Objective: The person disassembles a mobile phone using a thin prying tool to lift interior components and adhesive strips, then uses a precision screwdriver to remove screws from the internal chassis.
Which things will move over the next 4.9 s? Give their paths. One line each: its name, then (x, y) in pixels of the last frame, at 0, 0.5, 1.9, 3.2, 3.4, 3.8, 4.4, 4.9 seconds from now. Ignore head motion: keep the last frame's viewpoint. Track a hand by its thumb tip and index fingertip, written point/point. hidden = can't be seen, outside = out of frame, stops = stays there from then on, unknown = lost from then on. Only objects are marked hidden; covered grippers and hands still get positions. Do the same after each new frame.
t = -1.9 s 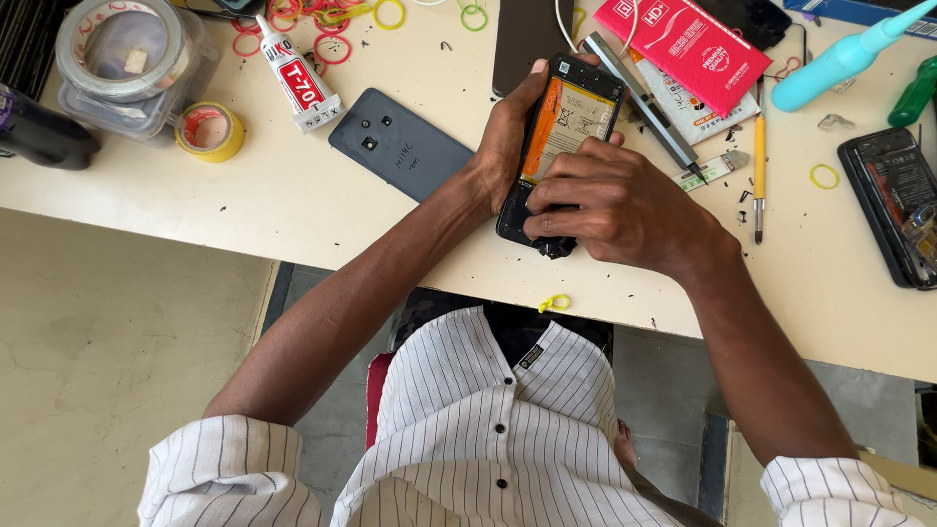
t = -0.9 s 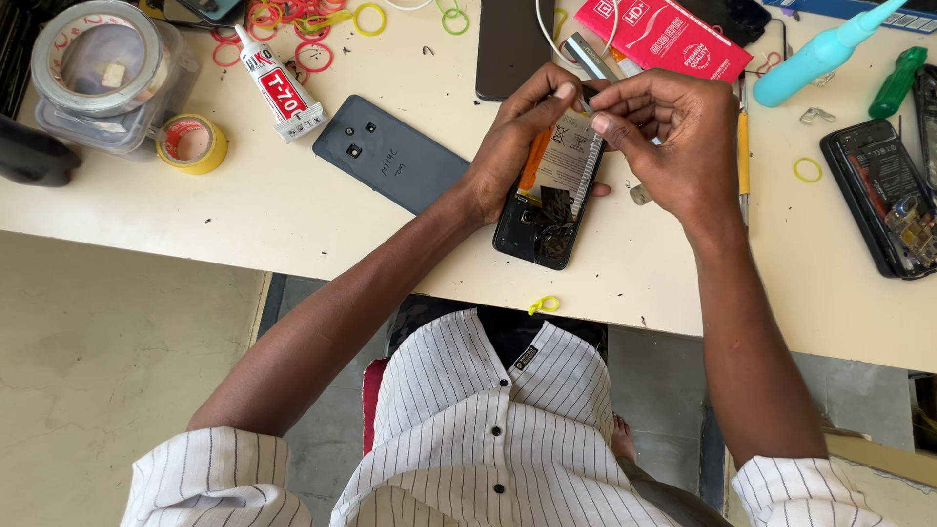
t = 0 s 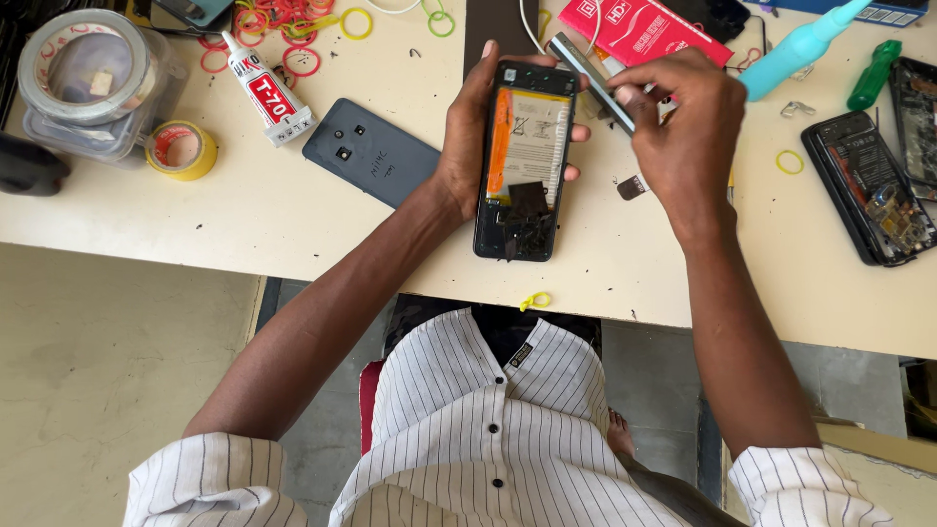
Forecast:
opened black phone with exposed battery: (524, 160) (525, 178) (529, 182) (525, 177) stops
yellow-handled prying tool with brush end: (732, 168) (732, 168) hidden (665, 132) (659, 108) (714, 78) (688, 100) (682, 110)
left hand: (484, 52)/(556, 66) (510, 61)/(553, 89) (531, 62)/(575, 92) (514, 61)/(564, 85) (512, 58)/(563, 88) (507, 53)/(559, 78) (479, 43)/(556, 85) (529, 67)/(558, 79)
right hand: (620, 96)/(615, 83) (578, 144)/(566, 129) (653, 64)/(670, 70) (632, 92)/(632, 75) (611, 84)/(588, 66) (656, 57)/(610, 67) (603, 86)/(586, 76) (590, 96)/(591, 76)

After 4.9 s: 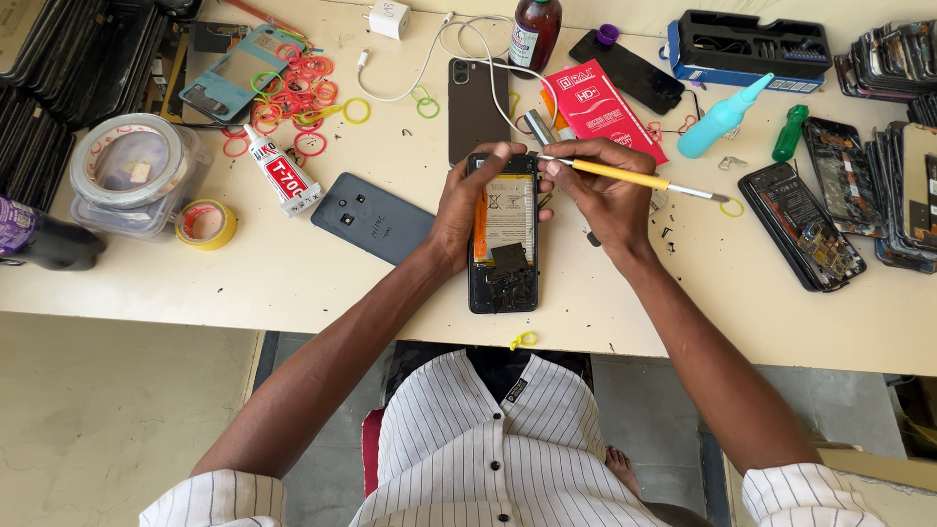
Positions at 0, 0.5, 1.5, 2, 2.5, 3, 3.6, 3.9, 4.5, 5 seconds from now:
opened black phone with exposed battery: (504, 233) (504, 231) (506, 239) (507, 241) (504, 243) (503, 245) (503, 250) stops
left hand: (501, 146)/(527, 152) (527, 176)/(531, 152) (540, 186)/(543, 171) (544, 189)/(545, 176) (543, 191)/(544, 176) (542, 191)/(542, 178) (547, 206)/(548, 181) (547, 210)/(547, 185) (550, 215)/(560, 193) (552, 213)/(563, 188)
right hand: (554, 165)/(553, 150) (555, 169)/(558, 160) (549, 175)/(555, 169) (541, 173)/(544, 167) (538, 174)/(543, 167) (534, 173)/(538, 166) (534, 174)/(536, 169) stops

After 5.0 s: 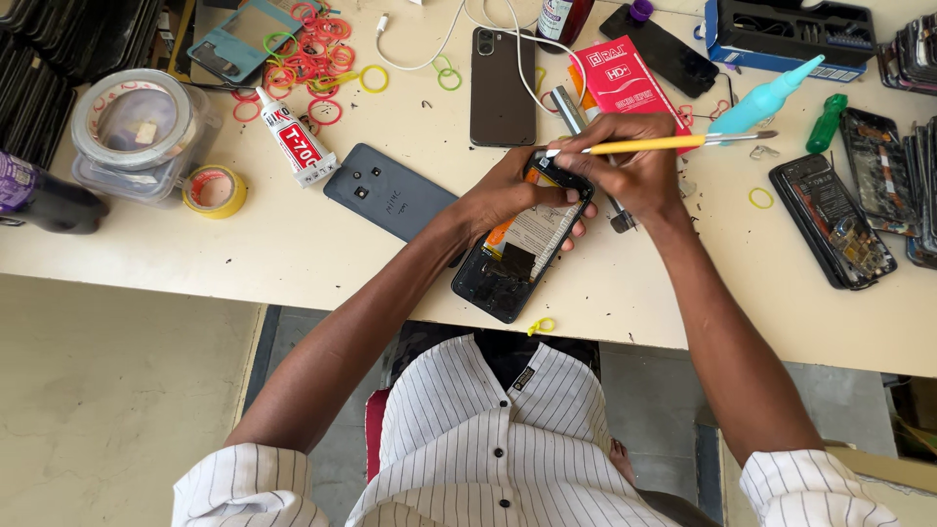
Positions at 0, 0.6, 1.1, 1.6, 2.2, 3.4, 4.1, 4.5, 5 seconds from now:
opened black phone with exposed battery: (523, 237) (519, 238) (534, 122) (501, 137) (495, 139) (502, 148) (514, 156) (514, 155) (527, 169)
yellow-handled prying tool with brush end: (659, 143) (617, 180) (693, 145) (664, 162) (682, 179) (666, 181) (681, 185) (669, 186) (653, 197)
left hand: (575, 198)/(587, 172) (553, 143)/(578, 153) (395, 90)/(538, 72) (525, 152)/(533, 95) (533, 163)/(516, 101) (537, 173)/(530, 116) (546, 179)/(541, 131) (546, 185)/(543, 134) (560, 199)/(563, 166)
right hand: (558, 161)/(563, 155) (561, 138)/(547, 127) (622, 102)/(609, 107) (613, 109)/(588, 126) (598, 142)/(619, 142) (585, 151)/(602, 161) (588, 154)/(606, 161) (581, 152)/(601, 160) (573, 154)/(593, 163)

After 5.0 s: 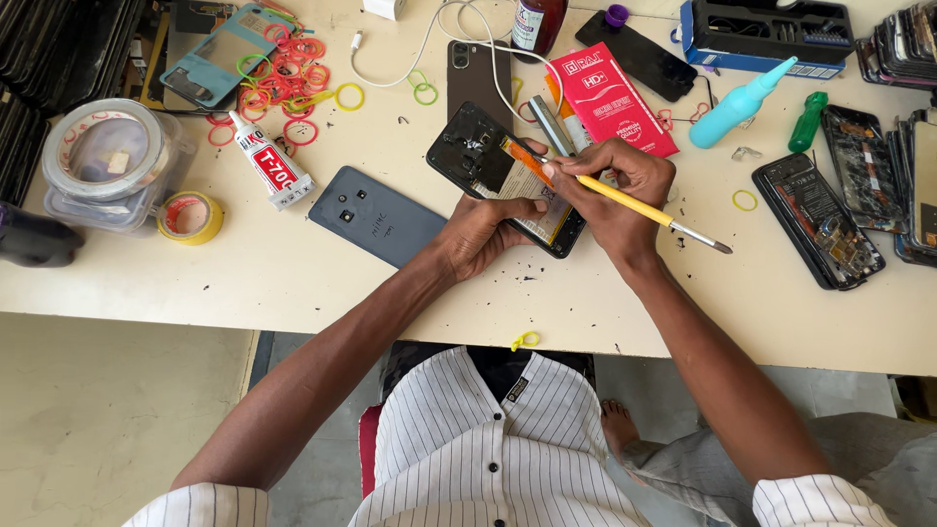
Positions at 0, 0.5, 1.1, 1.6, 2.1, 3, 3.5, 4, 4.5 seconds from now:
opened black phone with exposed battery: (508, 180) (528, 193) (535, 197) (534, 217) (529, 213) (506, 227) (506, 228) (514, 234) (514, 238)
yellow-handled prying tool with brush end: (632, 203) (628, 196) (631, 196) (640, 186) (653, 185) (661, 190) (647, 186) stops
left hand: (541, 209)/(544, 175) (552, 232)/(558, 198) (551, 241)/(560, 205) (533, 260)/(575, 212) (516, 248)/(564, 166) (482, 126)/(567, 152) (495, 130)/(566, 175) (515, 135)/(568, 206) (520, 139)/(569, 206)
right hand: (551, 164)/(571, 172) (550, 153)/(566, 159) (554, 145)/(573, 152) (557, 144)/(579, 150) (576, 137)/(594, 145) (566, 161)/(587, 166) (558, 160)/(576, 164) stops

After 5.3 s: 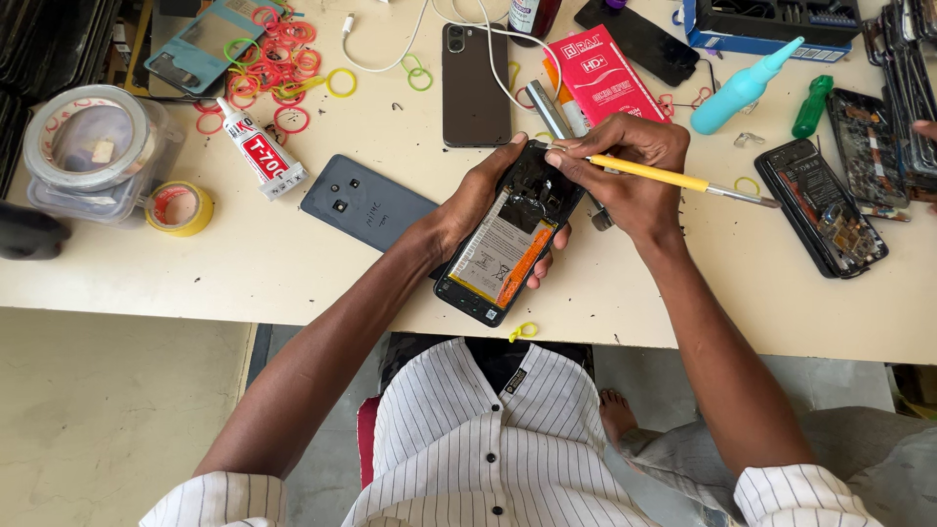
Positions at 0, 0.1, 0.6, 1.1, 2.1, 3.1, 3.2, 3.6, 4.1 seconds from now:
yellow-handled prying tool with brush end: (659, 174) (666, 174) (668, 163) (666, 175) (662, 173) (647, 174) (633, 179) (617, 187) (623, 187)
left hand: (517, 130)/(562, 208) (516, 128)/(562, 207) (524, 145)/(573, 190) (534, 152)/(566, 213) (532, 161)/(561, 205) (531, 158)/(559, 200) (531, 162)/(559, 201) stops
right hand: (558, 154)/(577, 153) (560, 155)/(580, 155) (560, 159)/(573, 150) (557, 180)/(572, 168) (557, 184)/(571, 174) (537, 193)/(549, 179) (525, 203)/(536, 188) (521, 210)/(528, 193) (517, 218)/(524, 200)

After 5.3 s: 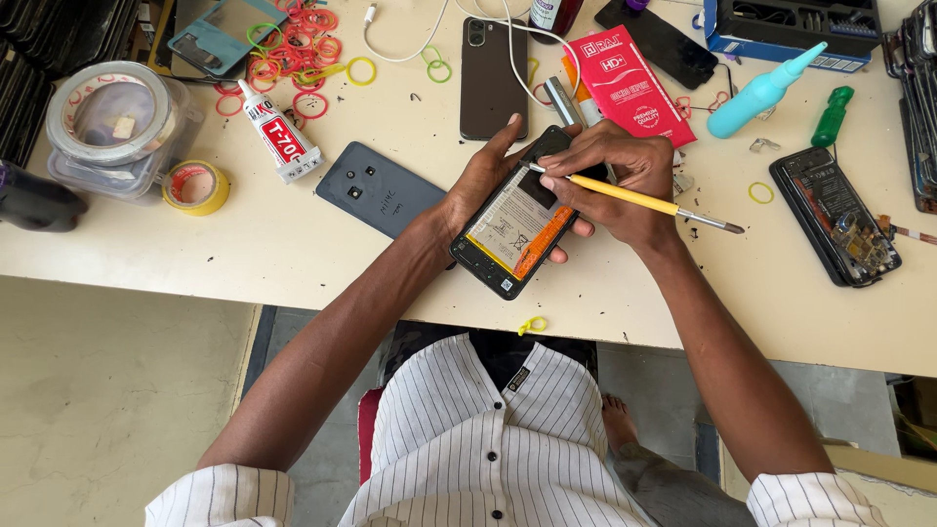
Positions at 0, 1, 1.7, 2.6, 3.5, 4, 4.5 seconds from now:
opened black phone with exposed battery: (527, 212) (530, 201) (530, 196) (543, 198) (534, 199) (529, 193) (528, 188)
yellow-handled prying tool with brush end: (631, 198) (591, 260) (635, 202) (673, 181) (682, 193) (687, 200) (687, 200)
left hand: (514, 115)/(582, 147) (498, 122)/(554, 145) (505, 117)/(567, 133) (494, 99)/(578, 100) (501, 110)/(552, 90) (474, 108)/(534, 84) (464, 106)/(532, 88)
right hand: (549, 180)/(554, 173) (515, 237)/(524, 229) (552, 217)/(556, 205) (659, 196)/(702, 211) (563, 114)/(567, 108) (569, 128)/(564, 100) (562, 177)/(564, 95)

